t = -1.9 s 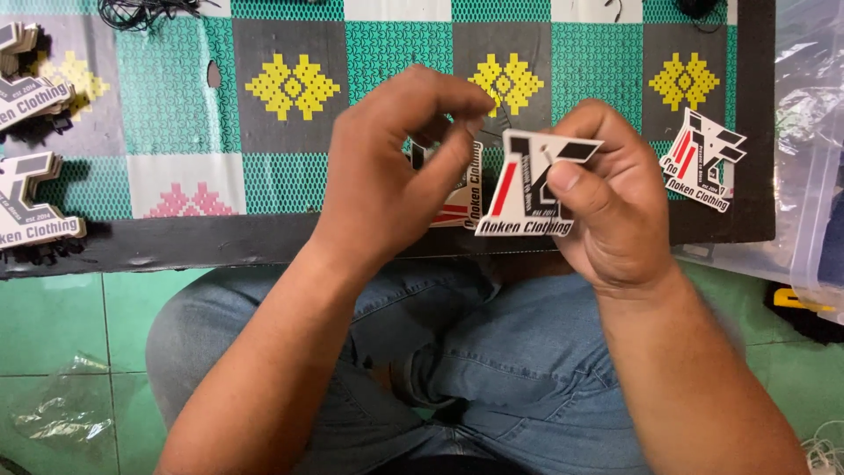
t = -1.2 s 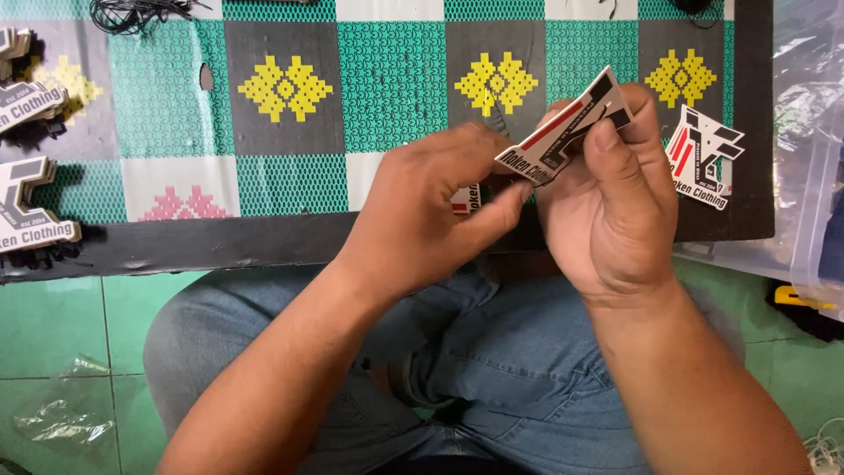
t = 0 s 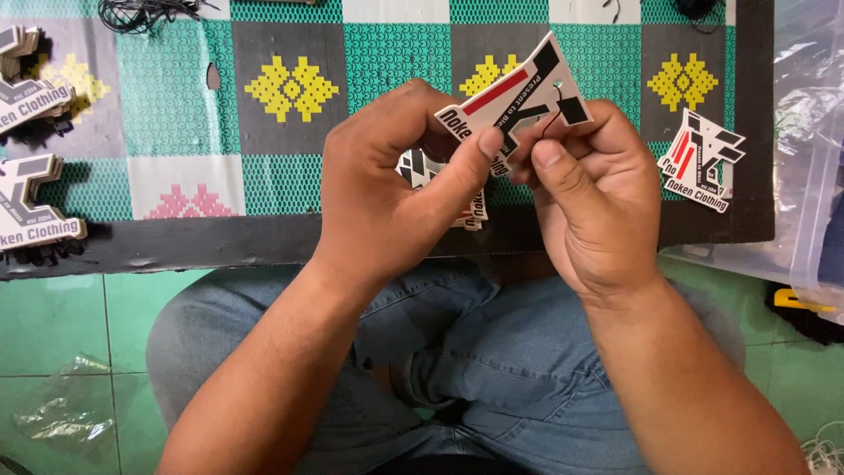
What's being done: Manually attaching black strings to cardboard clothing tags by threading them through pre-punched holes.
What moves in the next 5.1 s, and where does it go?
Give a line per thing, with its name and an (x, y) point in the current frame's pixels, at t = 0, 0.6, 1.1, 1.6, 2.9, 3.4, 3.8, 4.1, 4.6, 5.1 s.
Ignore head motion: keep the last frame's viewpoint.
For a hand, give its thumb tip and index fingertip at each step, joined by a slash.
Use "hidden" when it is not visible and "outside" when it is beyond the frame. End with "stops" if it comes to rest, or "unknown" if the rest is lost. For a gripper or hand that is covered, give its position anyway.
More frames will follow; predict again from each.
Noken Clothing tag: (514, 106) (501, 88) (508, 105) (531, 135) (458, 161) (518, 114) (517, 113) (477, 157) (447, 186) (442, 190)
black string: (554, 112) (551, 112) (548, 117) (568, 151) (554, 139) (530, 78) hidden hidden hidden hidden
left hand: (495, 131)/(477, 135) (478, 119)/(435, 157) (485, 127)/(453, 161) (502, 153)/(468, 187) (437, 174)/(425, 156) (494, 142)/(468, 152) (500, 153)/(475, 139) (410, 173)/(411, 71) (435, 226)/(434, 165) (432, 228)/(441, 173)
right hand: (541, 150)/(548, 138) (543, 151)/(536, 154) (547, 143)/(525, 102) (548, 160)/(533, 131) (611, 134)/(589, 125) (512, 168)/(503, 150) (535, 152)/(532, 163) (506, 165)/(514, 183) (473, 184)/(484, 203) (474, 185)/(474, 144)

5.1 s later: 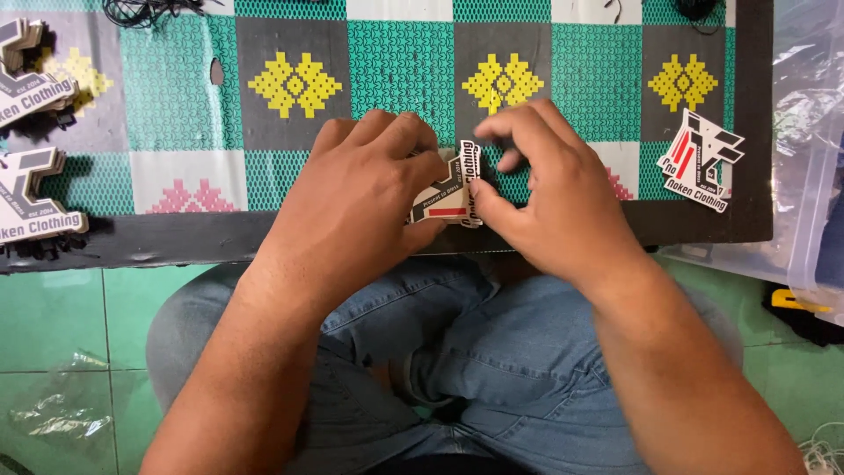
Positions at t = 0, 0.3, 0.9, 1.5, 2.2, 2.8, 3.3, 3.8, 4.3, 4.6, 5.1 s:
stack of strung clothing tags: (443, 194) (445, 193) (451, 200) (455, 196) (456, 193) (475, 153) (461, 149) (460, 153) (503, 155) (501, 149) (517, 134)
left hand: (435, 226)/(445, 172) (436, 228)/(441, 175) (434, 233)/(435, 178) (423, 237)/(442, 170) (417, 229)/(434, 177) (441, 177)/(440, 58) (436, 161)/(434, 129) (426, 169)/(434, 131) (472, 173)/(458, 74) (482, 173)/(474, 129) (470, 153)/(457, 152)
right hand: (478, 184)/(479, 143) (455, 237)/(448, 151) (469, 234)/(456, 163) (453, 204)/(458, 151) (451, 202)/(448, 154) (474, 169)/(489, 142) (468, 168)/(464, 144) (468, 172)/(462, 147) (457, 171)/(472, 155) (466, 176)/(473, 147) (468, 160)/(475, 132)

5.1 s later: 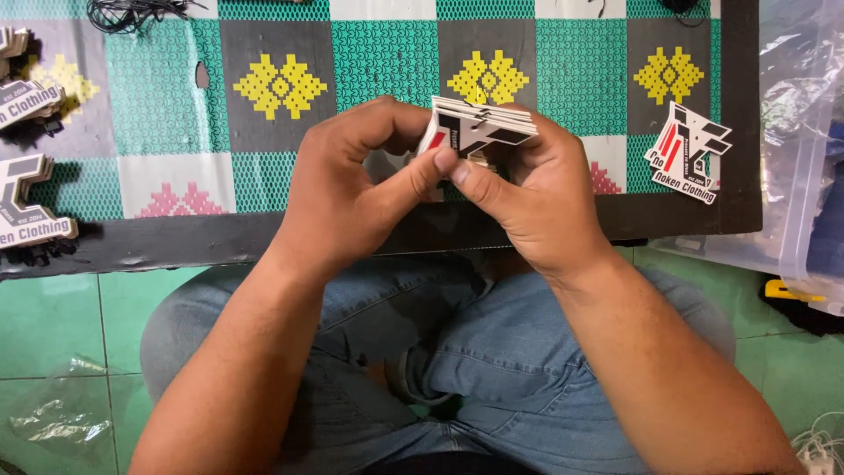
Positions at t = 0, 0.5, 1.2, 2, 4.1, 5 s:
stack of strung clothing tags: (477, 129) (207, 83) (82, 170) (103, 175) (139, 182) (139, 182)
stack of unstrung clothing tags: hidden hidden hidden hidden (431, 19) (482, 142)
left hand: (449, 150)/(438, 149) (190, 70)/(182, 100) (57, 163)/(58, 195) (74, 168)/(58, 179) (402, 82)/(378, 9) (462, 169)/(399, 119)
right hand: (449, 158)/(456, 130) (450, 171)/(466, 99) (438, 188)/(445, 120) (436, 197)/(433, 141) (474, 146)/(471, 104) (491, 122)/(483, 97)

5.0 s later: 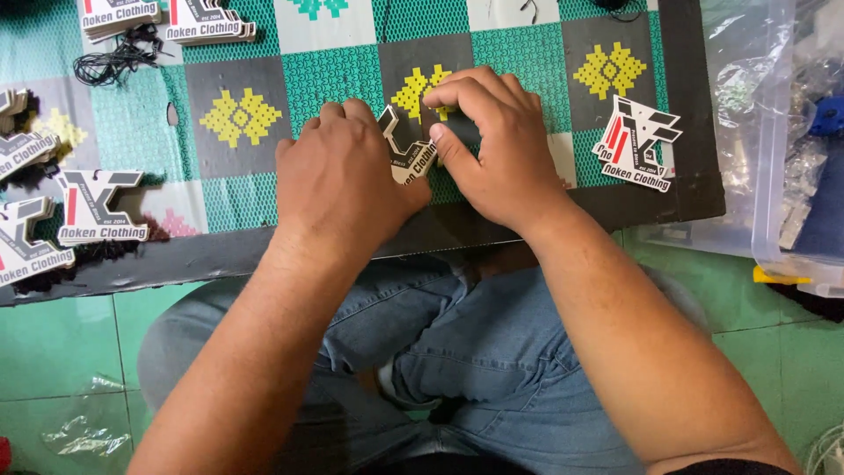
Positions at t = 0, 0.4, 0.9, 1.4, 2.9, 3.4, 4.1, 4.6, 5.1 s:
stack of unstrung clothing tags: (406, 148) (409, 154) (405, 186) (395, 183) (373, 173) stops
small bundle of black strings: hidden hidden hidden hidden (384, 58) (542, 126) (499, 142) stops
black string: hidden hidden hidden hidden hidden hidden (474, 116) (455, 124) (442, 115)
left hand: (424, 174)/(361, 133) (422, 177)/(362, 141) (404, 226)/(392, 143) (394, 222)/(378, 145) (451, 89)/(464, 61) (501, 124)/(517, 122) (465, 130)/(468, 124) (407, 140)/(403, 138) (359, 120)/(350, 120)
right hand: (437, 128)/(428, 106) (439, 137)/(426, 126) (454, 127)/(433, 113) (462, 129)/(430, 117) (491, 80)/(474, 59) (577, 37)/(559, 35) (467, 126)/(469, 104) (501, 106)/(507, 115) (526, 108)/(534, 113)

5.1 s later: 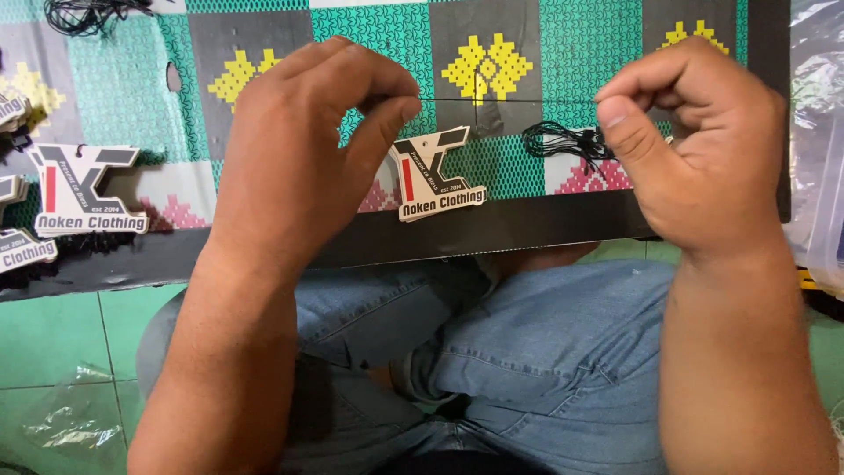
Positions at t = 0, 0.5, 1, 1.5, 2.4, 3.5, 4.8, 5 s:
stack of unstrung clothing tags: (437, 175) (437, 175) (437, 175) (442, 179) (445, 153) stops
Noken Clothing tag: (437, 173) (437, 173) (437, 173) (434, 172) (467, 165) (494, 216) (465, 216) (476, 201)
black string: (508, 100) (487, 136) (511, 158) (499, 163) (499, 148) (506, 179) hidden hidden
left hand: (413, 101)/(402, 101) (499, 177)/(472, 171) (475, 203)/(439, 101) (418, 229)/(404, 133) (429, 203)/(454, 127) (504, 262)/(520, 139) (449, 187)/(477, 188) (443, 184)/(484, 176)
right hand: (603, 96)/(609, 102) (514, 200)/(501, 137) (516, 159)/(517, 175) (503, 167)/(505, 178) (513, 161)/(516, 172) (512, 184)/(529, 194) (466, 203)/(470, 203) (462, 191)/(486, 168)

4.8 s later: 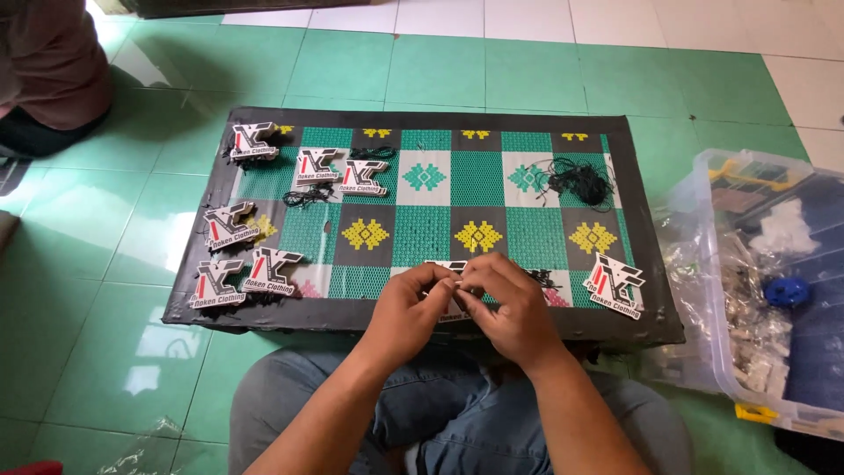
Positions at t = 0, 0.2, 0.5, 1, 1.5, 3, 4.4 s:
Noken Clothing tag: (455, 296) (460, 288) (454, 280) (454, 292) (459, 292) (470, 280) (433, 254)
left hand: (447, 280)/(463, 284) (443, 276)/(464, 275) (454, 274)/(459, 270) (441, 258)/(445, 257) (459, 266)/(458, 266) (457, 283)/(458, 270) (434, 254)/(439, 246)
right hand: (456, 288)/(456, 287) (454, 284)/(465, 271) (452, 275)/(459, 262) (446, 282)/(452, 272) (454, 274)/(458, 267) (475, 265)/(473, 264) (483, 269)/(487, 270)

